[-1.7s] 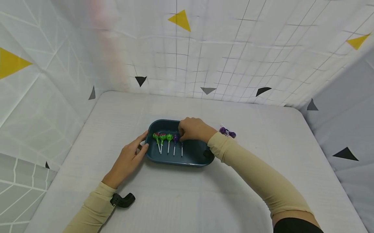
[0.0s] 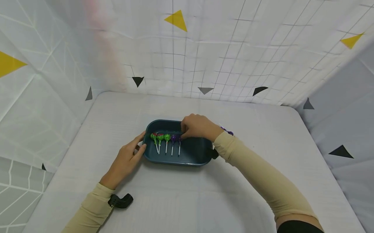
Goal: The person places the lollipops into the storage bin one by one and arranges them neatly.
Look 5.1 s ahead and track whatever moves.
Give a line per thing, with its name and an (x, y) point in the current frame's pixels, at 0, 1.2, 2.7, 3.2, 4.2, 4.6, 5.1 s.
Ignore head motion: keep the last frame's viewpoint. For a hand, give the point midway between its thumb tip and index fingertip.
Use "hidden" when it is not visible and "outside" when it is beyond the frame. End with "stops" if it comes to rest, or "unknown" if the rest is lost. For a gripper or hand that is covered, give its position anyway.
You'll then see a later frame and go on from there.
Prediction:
purple lollipop: hidden hidden (223, 130) (224, 129) (220, 130) (218, 129) (211, 130)
right hand: (186, 136) (217, 130) (224, 130) (227, 129) (224, 127) (221, 128) (214, 129)

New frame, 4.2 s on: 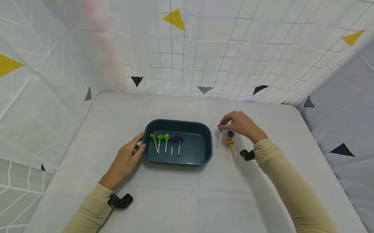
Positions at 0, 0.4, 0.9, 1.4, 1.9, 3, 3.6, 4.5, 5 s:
purple lollipop: (220, 129) (218, 129) (211, 131) (205, 133) (196, 137) (188, 142) (187, 143) stops
right hand: (224, 127) (221, 127) (214, 129) (207, 131) (199, 135) (191, 140) stops

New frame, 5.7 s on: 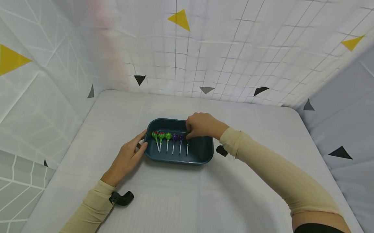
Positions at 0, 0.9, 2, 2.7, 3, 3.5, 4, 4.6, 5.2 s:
right hand: (193, 137) (208, 135) (235, 137) stops

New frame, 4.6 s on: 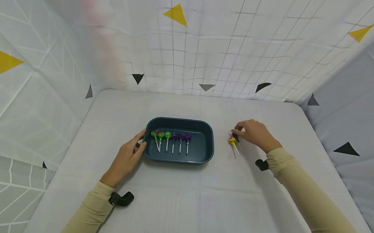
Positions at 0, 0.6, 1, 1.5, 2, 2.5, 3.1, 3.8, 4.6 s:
purple lollipop: (236, 137) (235, 135) (236, 135) (237, 132) (232, 131) (224, 131) (213, 132) (201, 137) (196, 139)
right hand: (238, 133) (239, 135) (239, 134) (241, 131) (235, 130) (228, 130) (216, 131) (204, 135) (199, 137)

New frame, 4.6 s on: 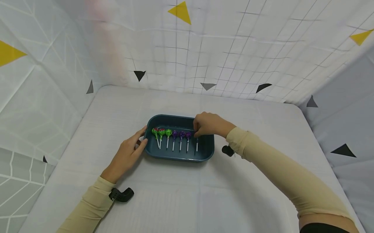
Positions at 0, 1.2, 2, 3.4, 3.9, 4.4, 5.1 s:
right hand: (200, 136) (196, 136) (197, 136) (230, 135) (236, 139) stops

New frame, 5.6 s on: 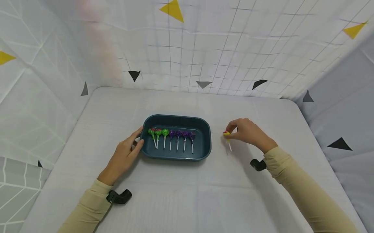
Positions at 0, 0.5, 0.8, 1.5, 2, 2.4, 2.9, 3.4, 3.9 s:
yellow lollipop: (227, 135) (223, 132) (218, 131) (205, 132) (200, 136) (198, 139) stops
right hand: (230, 136) (225, 133) (220, 131) (207, 132) (203, 136) (202, 137) (199, 135) stops

